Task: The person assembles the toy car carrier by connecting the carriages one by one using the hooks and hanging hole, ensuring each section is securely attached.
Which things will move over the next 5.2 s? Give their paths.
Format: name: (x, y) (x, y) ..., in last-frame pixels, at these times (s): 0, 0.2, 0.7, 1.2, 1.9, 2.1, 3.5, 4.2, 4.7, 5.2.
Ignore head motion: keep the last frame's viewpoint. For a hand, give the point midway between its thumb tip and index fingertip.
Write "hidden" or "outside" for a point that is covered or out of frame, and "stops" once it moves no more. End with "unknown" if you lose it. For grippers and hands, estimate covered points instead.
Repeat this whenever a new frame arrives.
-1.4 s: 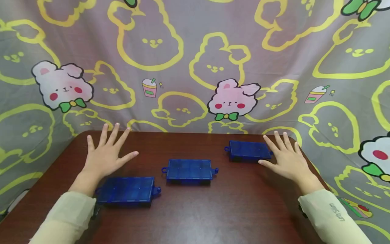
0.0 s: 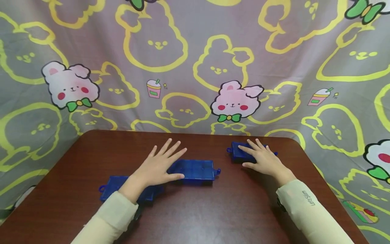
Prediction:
blue toy carriage: (252, 151) (252, 151) (252, 151) (252, 153) (251, 158) (251, 160) (247, 171) stops
left hand: (184, 162) (187, 166) (190, 172) (189, 173) unknown
right hand: (241, 156) (240, 156) (240, 154) (240, 156) (241, 162) (240, 164) (236, 176) (235, 177) (235, 175) (216, 169)

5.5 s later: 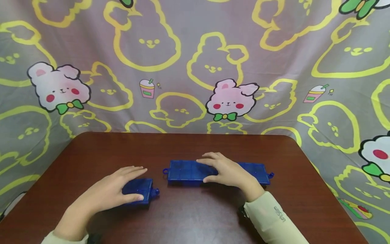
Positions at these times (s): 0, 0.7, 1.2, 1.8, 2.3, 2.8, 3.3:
blue toy carriage: (124, 192) (125, 192) (123, 190) (126, 183) (132, 177) (136, 175) (136, 174)
left hand: (146, 184) (142, 194) (140, 192) (142, 184) (147, 179) (151, 176) (151, 175)
right hand: (200, 172) (190, 177) stops

